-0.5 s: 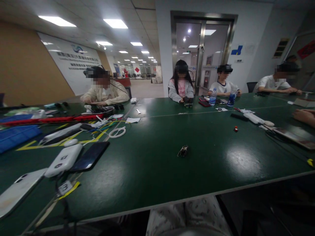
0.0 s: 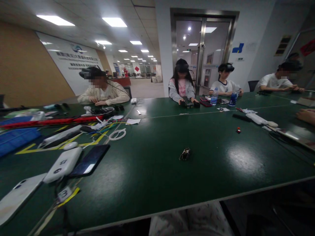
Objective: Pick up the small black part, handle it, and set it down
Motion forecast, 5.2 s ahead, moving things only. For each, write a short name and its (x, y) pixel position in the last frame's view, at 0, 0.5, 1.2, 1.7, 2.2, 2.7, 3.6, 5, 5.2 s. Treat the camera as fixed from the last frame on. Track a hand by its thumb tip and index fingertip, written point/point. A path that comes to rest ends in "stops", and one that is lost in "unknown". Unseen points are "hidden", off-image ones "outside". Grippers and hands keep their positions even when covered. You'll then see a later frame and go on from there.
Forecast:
small black part: (185, 154) (185, 154) (186, 149) (186, 151) (185, 152) (183, 152) (118, 160) stops

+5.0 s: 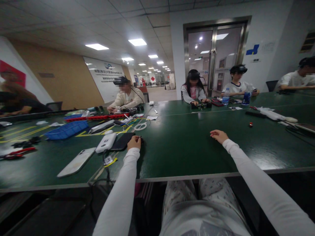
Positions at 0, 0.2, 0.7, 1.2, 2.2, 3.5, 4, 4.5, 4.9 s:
small black part: (141, 140) (141, 140) (142, 140) (142, 140) (200, 139) (202, 139) (201, 139) (198, 140) (197, 140)
left hand: (140, 139)/(139, 138) (140, 139)/(139, 138) (141, 139)/(139, 138) (142, 140)/(141, 139) (198, 140)/(198, 137) (198, 140)/(199, 137) (197, 138)/(197, 136) (183, 129)/(182, 127) (177, 129)/(174, 128)
right hand: (213, 136)/(211, 133) (213, 136)/(211, 133) (213, 136)/(210, 133) (213, 136)/(210, 133) (200, 146)/(197, 133) (201, 145)/(199, 136) (201, 145)/(199, 136) (201, 145)/(200, 140) (201, 144)/(201, 142)

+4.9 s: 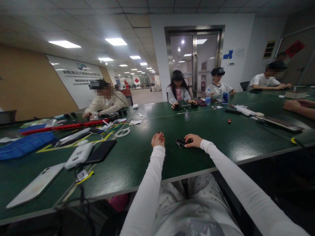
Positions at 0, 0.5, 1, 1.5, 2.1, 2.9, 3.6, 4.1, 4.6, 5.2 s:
small black part: (183, 142) (182, 141) (150, 142) (122, 148) stops
left hand: (161, 133)/(158, 133) (180, 141)/(179, 138) (148, 143)/(147, 140) (122, 148)/(118, 149) (118, 149)/(117, 147) stops

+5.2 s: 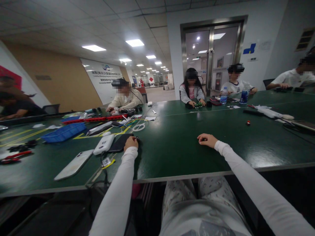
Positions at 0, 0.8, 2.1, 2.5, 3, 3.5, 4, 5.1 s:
small black part: (138, 140) (139, 139) (142, 139) (143, 140) (176, 137) (198, 138) stops
left hand: (136, 139)/(135, 138) (138, 139)/(136, 139) (140, 139)/(140, 137) (141, 140)/(142, 136) (174, 141)/(177, 135) (193, 140)/(196, 137) (194, 142)/(195, 137) (195, 142)/(194, 139)
right hand: (201, 143)/(200, 143) (201, 143)/(200, 143) (201, 143)/(200, 143) (201, 143)/(200, 143) (201, 141)/(199, 135) (200, 143)/(198, 132) (199, 147)/(196, 135) (200, 146)/(194, 136)

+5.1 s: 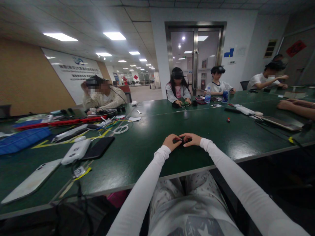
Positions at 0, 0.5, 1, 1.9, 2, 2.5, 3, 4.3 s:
small black part: (183, 140) (183, 141) (183, 142) (163, 136) (153, 137) (126, 144) stops
left hand: (181, 142)/(180, 140) (179, 139)/(178, 137) (167, 131)/(166, 129) (164, 136)/(163, 135) (153, 136)/(151, 135) (122, 140)/(119, 141) (123, 143)/(121, 142) (126, 143)/(124, 143)
right hand: (185, 147)/(180, 136) (186, 147)/(181, 137) (186, 147)/(181, 138) (185, 137)/(185, 133) (186, 138)/(185, 133) (187, 140)/(185, 135) stops

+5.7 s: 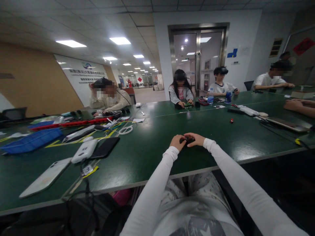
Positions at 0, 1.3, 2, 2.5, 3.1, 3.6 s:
small black part: (188, 140) (189, 140) (188, 140) (188, 141) (188, 141) (160, 137)
left hand: (185, 141)/(185, 139) (184, 141)/(184, 139) (184, 140)/(184, 139) (175, 132)/(174, 131) (183, 137)/(184, 135) (158, 137)/(158, 135)

